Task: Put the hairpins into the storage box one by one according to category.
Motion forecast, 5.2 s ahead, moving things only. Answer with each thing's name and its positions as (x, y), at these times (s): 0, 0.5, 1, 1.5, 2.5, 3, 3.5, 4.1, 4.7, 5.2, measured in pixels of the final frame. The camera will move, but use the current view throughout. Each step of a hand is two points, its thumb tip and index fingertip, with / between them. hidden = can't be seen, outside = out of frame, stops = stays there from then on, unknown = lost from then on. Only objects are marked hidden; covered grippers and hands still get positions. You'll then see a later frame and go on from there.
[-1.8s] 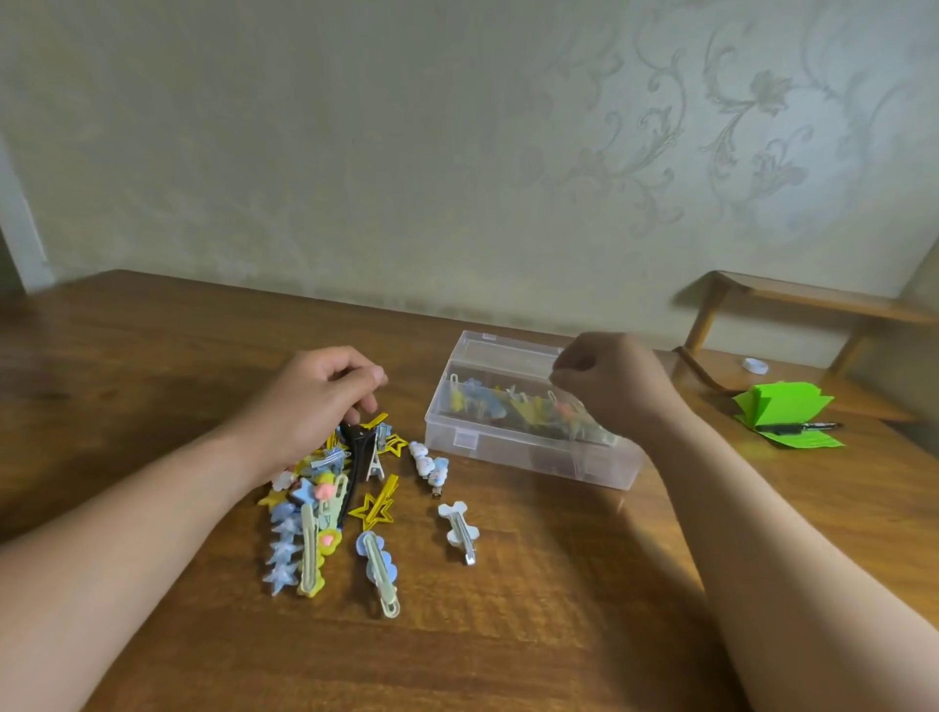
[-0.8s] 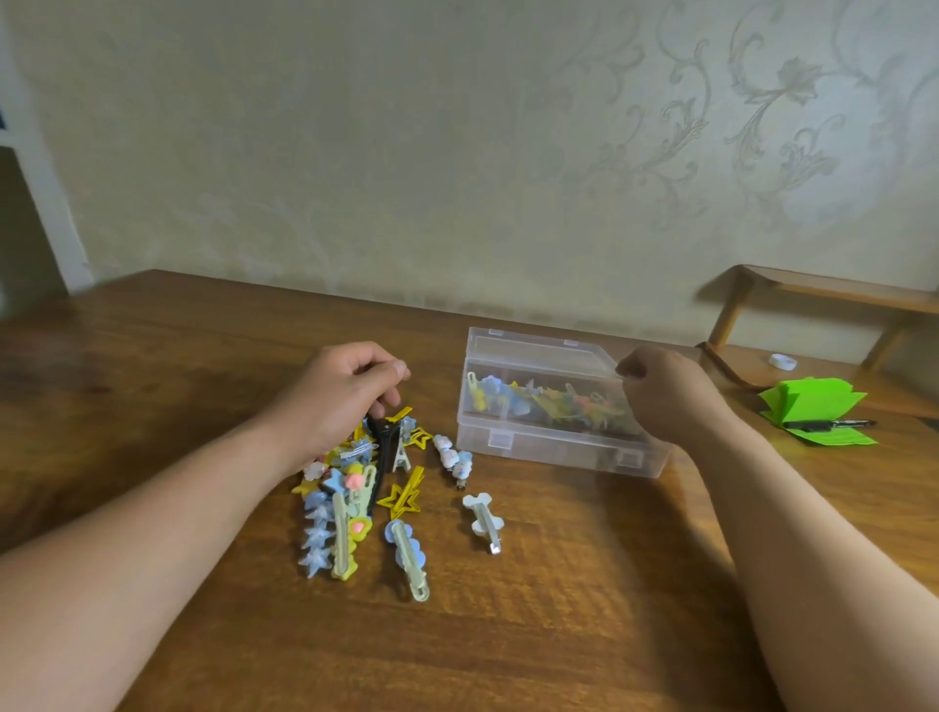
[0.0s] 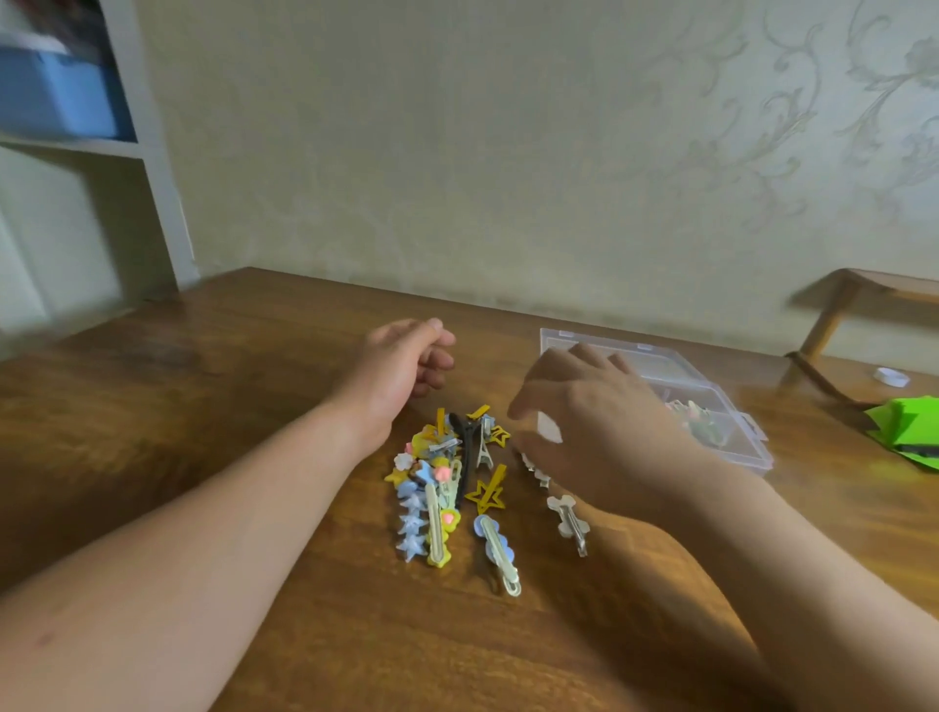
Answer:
small white hair clip: (530, 462) (530, 462) (530, 462) (530, 462) (527, 386) (555, 425) (552, 440) stops
small blue and white hair clip: (543, 479) (543, 479) (543, 479) (543, 479) (543, 479) (543, 479) (543, 479) (572, 409) (596, 352) (573, 427)
left hand: (432, 327)/(451, 344) (453, 339)/(467, 356) (461, 343)/(472, 361) (467, 348)/(478, 365) (465, 346)/(476, 364) (467, 350)/(478, 367) stops
right hand: (513, 435)/(515, 426) (490, 445)/(517, 437) (497, 430)/(506, 425) (538, 390)/(525, 392) (525, 381)/(529, 387) (555, 405)/(561, 415) (569, 366)/(568, 381) (542, 465)/(527, 482) (594, 358)/(589, 352) (568, 405)/(572, 406)

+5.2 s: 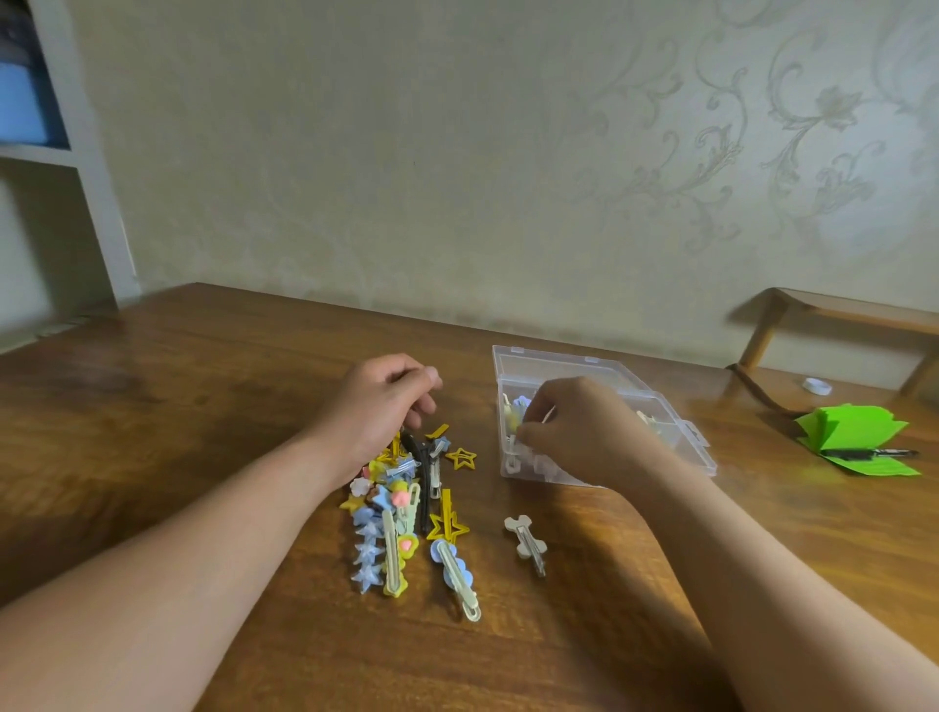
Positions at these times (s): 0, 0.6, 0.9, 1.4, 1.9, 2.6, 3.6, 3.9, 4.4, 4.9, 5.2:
white bone-shaped hair clip: (527, 542) (527, 542) (527, 542) (518, 534) (574, 420) (546, 454) (544, 459) (544, 461) (544, 461) (544, 461) hidden
long blue scalloped hair clip: (456, 577) (456, 577) (456, 577) (456, 577) (456, 577) (456, 577) (472, 561) (577, 381) (571, 450) hidden hidden
right hand: (526, 423)/(529, 424) (520, 393)/(516, 407) (484, 449)/(477, 454) (505, 536)/(496, 521) (553, 415)/(565, 399) (545, 422)/(546, 425) (453, 563)/(461, 531) (570, 360)/(583, 360) (559, 436)/(569, 438) (528, 394)/(523, 402) (431, 495)/(451, 482)

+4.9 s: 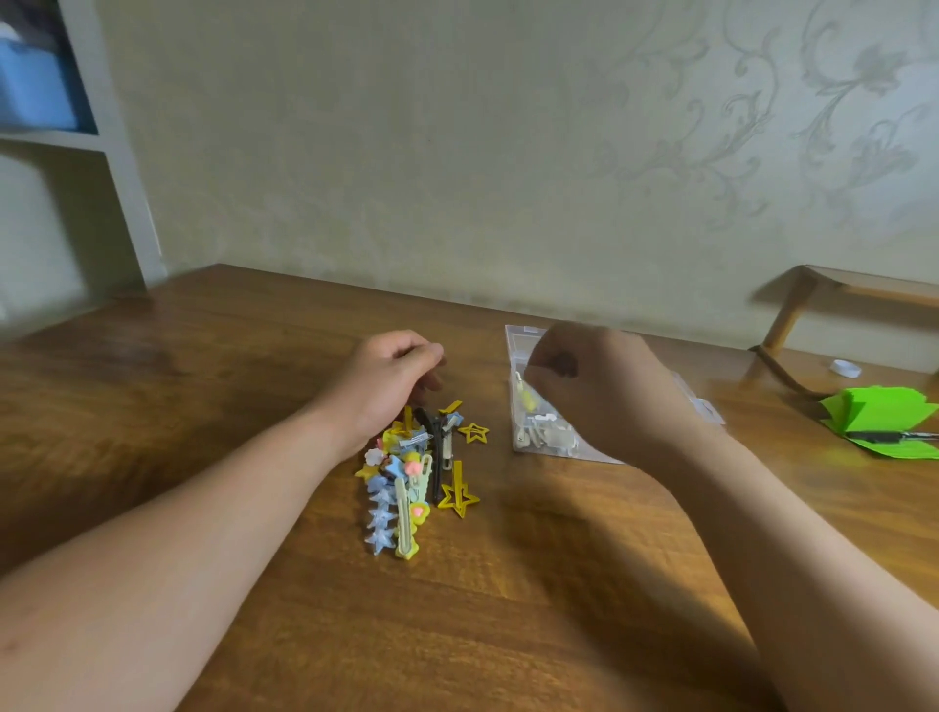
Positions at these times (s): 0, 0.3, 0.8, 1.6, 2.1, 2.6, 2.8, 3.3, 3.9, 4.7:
large yellow star hair clip: (458, 493) (458, 493) (472, 449) (605, 427) hidden hidden hidden hidden (580, 408) (580, 408)
right hand: (541, 369)/(535, 377) (443, 465)/(463, 454) (461, 424)/(471, 406) (594, 405)/(601, 406) (527, 376)/(525, 380) (477, 432)/(478, 427) (474, 436)/(468, 426) (490, 432)/(473, 422) (472, 430)/(459, 419) (486, 405)/(446, 371)

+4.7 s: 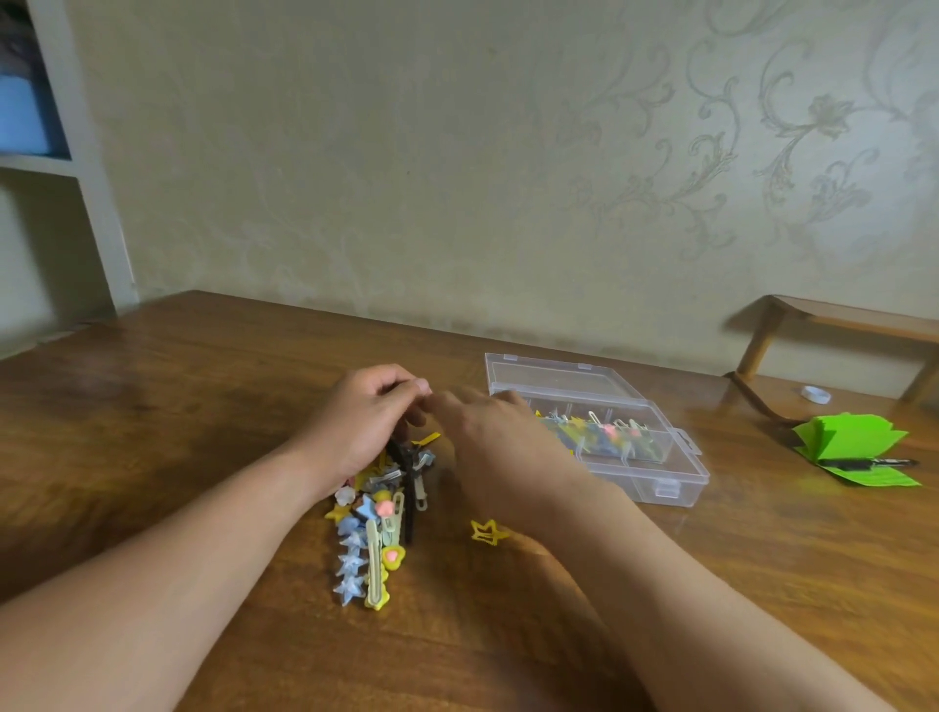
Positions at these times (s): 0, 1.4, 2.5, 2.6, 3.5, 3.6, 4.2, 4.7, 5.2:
clear plastic storage box: (594, 432) (567, 441) (555, 425) stops
small yellow star hair clip: (489, 531) (558, 424) hidden hidden hidden hidden hidden hidden hidden
green hair clip with pink flower: (384, 508) (384, 508) (384, 508) (384, 508) (386, 528) (385, 529) (397, 499) (587, 377) (575, 454)
left hand: (424, 382)/(437, 402) (421, 382)/(432, 401) (382, 350)/(393, 368) (382, 357)/(392, 371) (392, 367)/(407, 383) (393, 368)/(407, 382) (395, 369)/(408, 383) stops
right hand: (463, 439)/(423, 403) (539, 405)/(538, 405) (443, 419)/(427, 417) (424, 444)/(402, 448) (379, 530)/(378, 511) (385, 533)/(375, 513) (401, 510)/(405, 490) (587, 382)/(590, 385) (573, 446)/(577, 451)

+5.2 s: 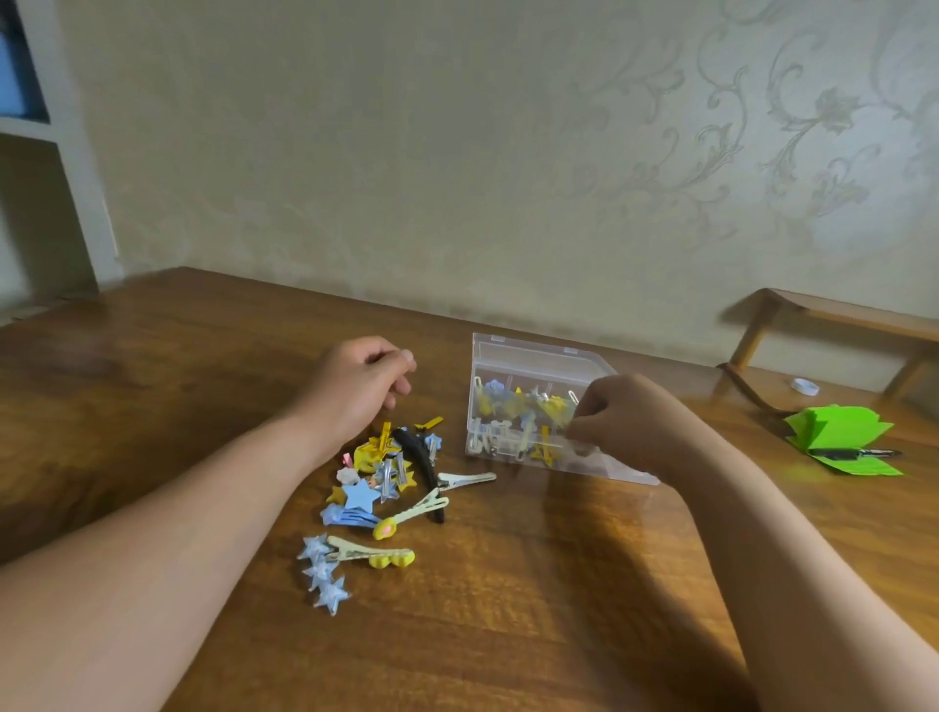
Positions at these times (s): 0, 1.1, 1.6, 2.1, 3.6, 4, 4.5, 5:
pale green alligator hair clip: (465, 480) (461, 436) (597, 437) hidden hidden hidden hidden hidden
green hair clip with yellow flower: (406, 515) (406, 515) (406, 515) (406, 515) (596, 432) hidden hidden hidden
cream hair clip with yellow beads: (371, 553) (371, 553) (371, 553) (371, 553) (371, 553) (371, 553) (371, 553) (438, 482)
right hand: (576, 431)/(580, 436) (478, 436)/(478, 446) (591, 428)/(596, 441) (592, 412)/(585, 420) (599, 426)/(596, 439) (583, 398)/(584, 419) (385, 505)/(404, 499) (436, 475)/(441, 479)

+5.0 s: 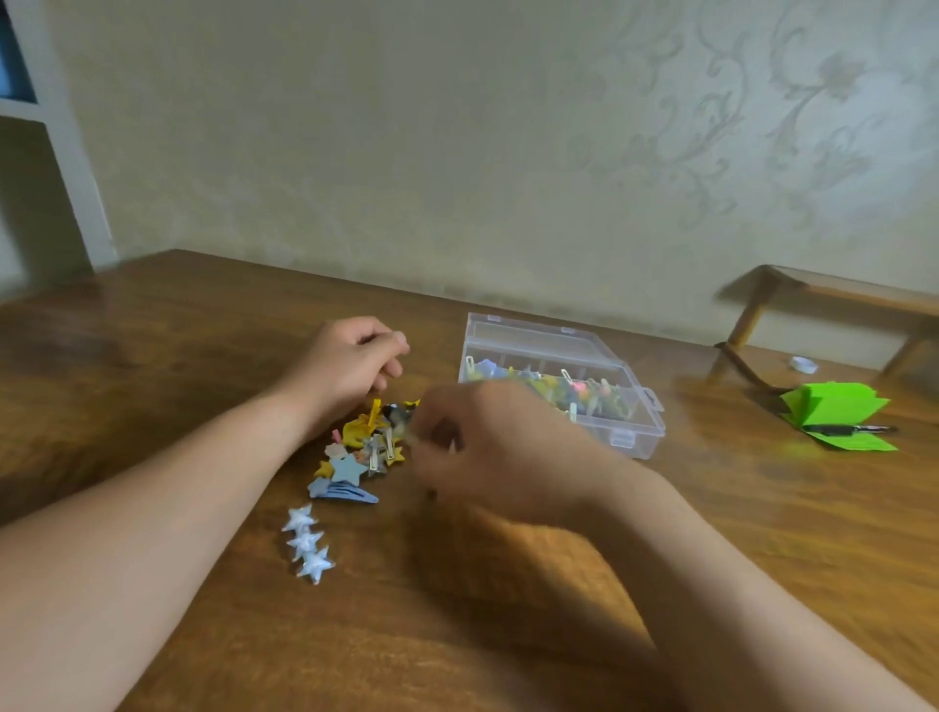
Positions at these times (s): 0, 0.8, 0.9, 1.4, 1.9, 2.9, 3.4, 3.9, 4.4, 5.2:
cream hair clip with yellow beads: (421, 455) (585, 416) (585, 416) (578, 430) stops
blue snap hair clip: (343, 492) (343, 492) (343, 492) (343, 492) (336, 490) (591, 377) (581, 398) hidden hidden hidden
blue three-star hair clip: (307, 543) (307, 543) (307, 543) (307, 543) (307, 543) (307, 543) (307, 543) (307, 543) (362, 471) (606, 412)
right hand: (420, 449)/(426, 454) (592, 406)/(591, 412) (592, 407)/(589, 414) (575, 367)/(572, 384) (345, 496)/(361, 480) (605, 378)/(601, 388) (589, 393)/(588, 410) (356, 457)/(356, 459) (369, 488)/(356, 455) (622, 408)/(617, 413)

